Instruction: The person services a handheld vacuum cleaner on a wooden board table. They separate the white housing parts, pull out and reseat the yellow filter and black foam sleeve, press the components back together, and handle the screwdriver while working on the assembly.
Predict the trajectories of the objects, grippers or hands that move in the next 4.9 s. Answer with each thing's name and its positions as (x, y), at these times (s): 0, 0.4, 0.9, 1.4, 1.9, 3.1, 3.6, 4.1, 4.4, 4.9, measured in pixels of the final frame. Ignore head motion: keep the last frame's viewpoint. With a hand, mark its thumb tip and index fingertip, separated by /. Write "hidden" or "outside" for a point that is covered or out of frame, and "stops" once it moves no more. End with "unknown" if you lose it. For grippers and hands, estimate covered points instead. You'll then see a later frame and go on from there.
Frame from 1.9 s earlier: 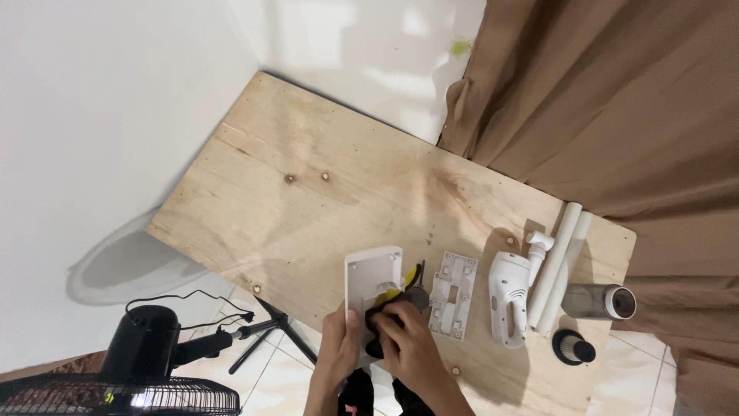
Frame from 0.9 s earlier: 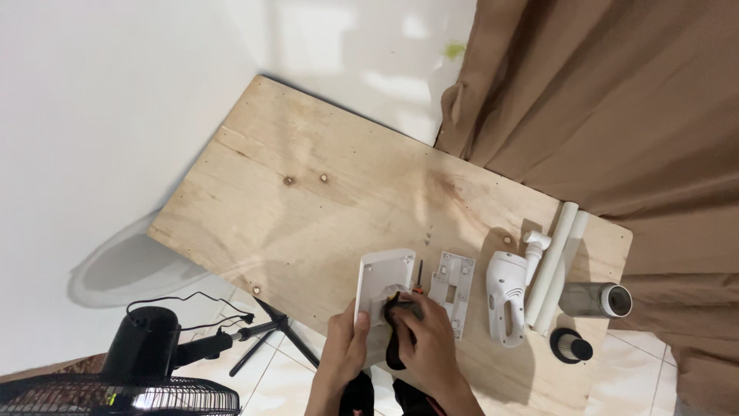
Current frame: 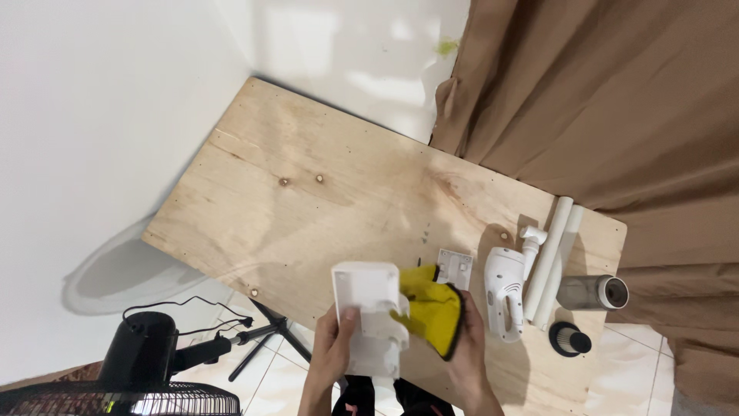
white plastic nozzle cover with round notch: (369, 322) (378, 330) (386, 330) (416, 317) (458, 326) (376, 289) (374, 289) (376, 287) stops
yellow and dark gray cleaning cloth: (431, 310) (401, 282) (428, 321) (497, 377) (511, 378) stops
left hand: (351, 310)/(367, 305) (363, 307)/(370, 317) (368, 318)/(378, 310) (397, 302)/(403, 292) (438, 303)/(443, 295) (362, 321)/(356, 300) (361, 318)/(359, 302) (368, 317)/(362, 299) (375, 308)/(368, 290) (422, 307)/(412, 298)
right hand: (451, 309)/(442, 294) (416, 327)/(408, 309) (449, 323)/(447, 309) (514, 343)/(501, 335) (473, 342)/(472, 334) (381, 300)/(386, 298) (374, 307)/(382, 296) (373, 310)/(380, 294) (413, 309)/(419, 297) (472, 344)/(476, 334)

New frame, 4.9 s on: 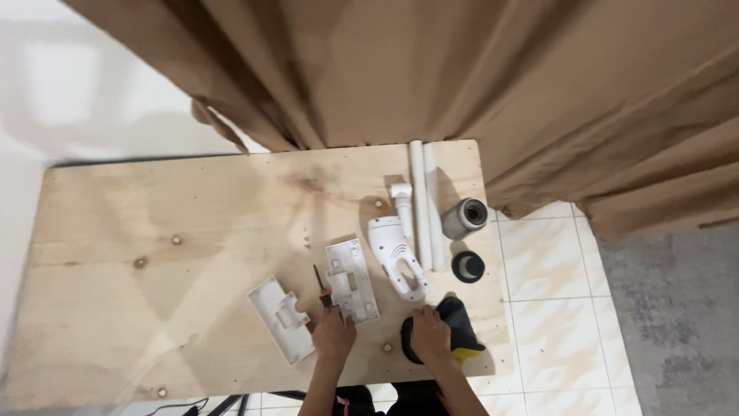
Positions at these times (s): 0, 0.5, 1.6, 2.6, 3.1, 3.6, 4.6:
white plastic base plate with rectangular opening: (351, 282) (354, 280) (357, 290) (303, 401) outside outside outside
yellow and dark gray cleaning cloth: (448, 332) (446, 332) (393, 290) (324, 352) outside outside outside
left hand: (354, 311)/(342, 306) (345, 300)/(340, 302) (355, 309)/(346, 297) (363, 410)/(326, 369) outside outside outside
right hand: (412, 319)/(411, 307) (419, 320)/(415, 314) (411, 303)/(415, 299) (344, 381)/(342, 367) outside outside outside

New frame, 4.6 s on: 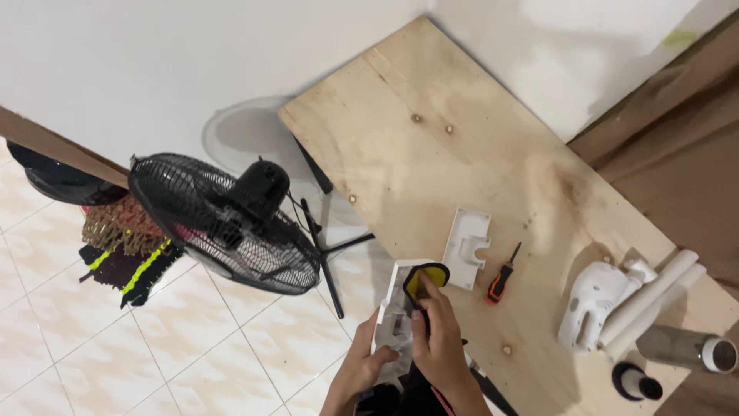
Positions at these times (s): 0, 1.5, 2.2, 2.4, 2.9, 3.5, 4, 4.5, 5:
white plastic base plate with rectangular opening: (397, 321) (428, 237) (452, 224) (454, 226) (484, 232) (471, 231) (461, 230) (465, 230) (461, 221)
yellow and dark gray cleaning cloth: (423, 284) (483, 241) (492, 217) (498, 217) (506, 231) (505, 234) (502, 225) (476, 253) (480, 228)
left hand: (392, 358)/(395, 306) (419, 256)/(416, 219) (427, 246)/(454, 215) (428, 247)/(459, 221) (456, 255)/(483, 222) (449, 255)/(479, 228) (441, 254)/(470, 226) (444, 254)/(470, 222) (444, 242)/(470, 218)
right hand: (416, 311)/(419, 308) (512, 240)/(503, 238) (489, 229)/(495, 214) (489, 236)/(496, 221) (507, 243)/(519, 229) (490, 251)/(498, 245) (479, 242)/(481, 231) (491, 257)/(492, 247) (478, 242)/(481, 226)

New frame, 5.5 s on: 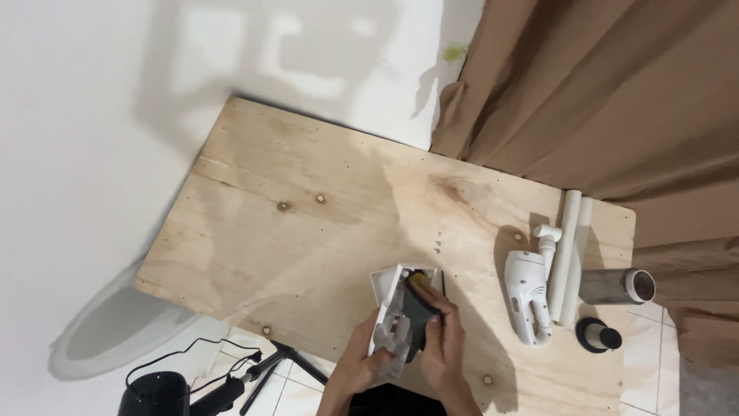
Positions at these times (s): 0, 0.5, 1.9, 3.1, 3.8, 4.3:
white plastic base plate with rectangular opening: (391, 320) (418, 315) (386, 342) (395, 341) (390, 334) (384, 334)
yellow and dark gray cleaning cloth: (418, 306) (442, 294) (403, 334) (414, 306) (405, 304) (397, 306)
left hand: (386, 359)/(397, 306) (418, 355)/(428, 308) (389, 395)/(384, 335) (402, 394)/(399, 340) (390, 387)/(382, 324) (384, 383)/(374, 323)
right hand: (434, 312)/(425, 295) (448, 318)/(441, 307) (412, 361)/(405, 354) (422, 332)/(410, 317) (414, 321)/(402, 312) (409, 343)/(398, 323)

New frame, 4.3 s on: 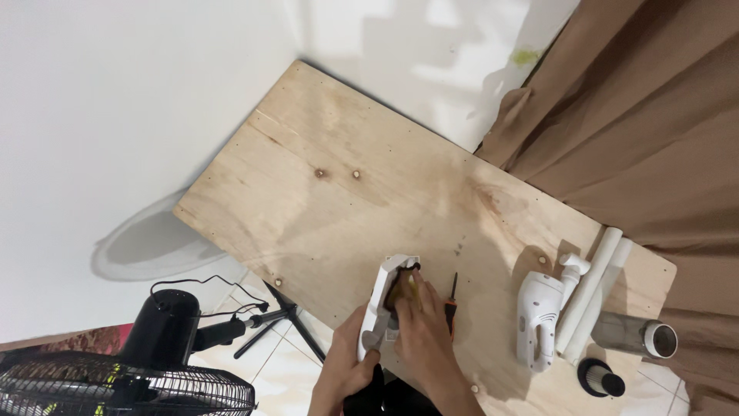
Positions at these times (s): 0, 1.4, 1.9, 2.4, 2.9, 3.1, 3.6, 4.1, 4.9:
white plastic base plate with rectangular opening: (382, 310) (373, 312) (343, 302) (350, 303) (334, 302) (328, 301) (335, 307) (337, 310) (349, 299)
yellow and dark gray cleaning cloth: (402, 289) (404, 302) (387, 312) (383, 313) (385, 321) (390, 325) (395, 330) (394, 327) (395, 316)
left hand: (371, 354)/(376, 297) (368, 352)/(371, 309) (345, 347)/(347, 306) (346, 347)/(354, 304) (337, 342)/(340, 301) (338, 340)/(333, 295) (341, 349)/(350, 294) (345, 354)/(359, 295) (341, 312)/(356, 301)
right hand: (404, 326)/(398, 304) (407, 335)/(397, 316) (389, 354)/(374, 343) (385, 340)/(373, 326) (396, 356)/(376, 331) (396, 357)/(382, 329) (393, 370)/(382, 354) (386, 357)/(375, 346) (410, 337)/(404, 321)

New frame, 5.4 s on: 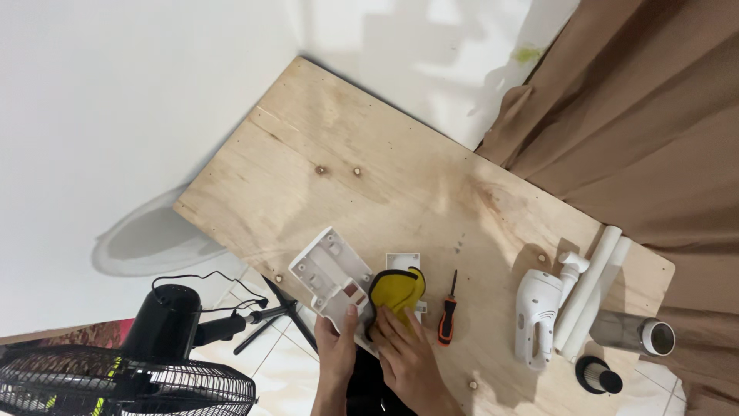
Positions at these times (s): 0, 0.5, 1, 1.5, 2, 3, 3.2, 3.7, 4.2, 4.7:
white plastic base plate with rectangular opening: (341, 288) (353, 295) (336, 293) (333, 298) (334, 299) (345, 306) (355, 307) (368, 308) (364, 305) (360, 300)
yellow and dark gray cleaning cloth: (395, 296) (406, 306) (389, 308) (397, 309) (394, 309) (385, 312) (390, 316) (400, 323) (402, 317) (395, 318)
left hand: (351, 306)/(348, 288) (356, 313)/(364, 299) (340, 310)/(344, 295) (334, 309)/(339, 295) (304, 319)/(341, 290) (335, 348)/(351, 300) (349, 348)/(356, 303) (354, 347)/(370, 306) (341, 346)/(372, 308) (343, 344)/(369, 301)

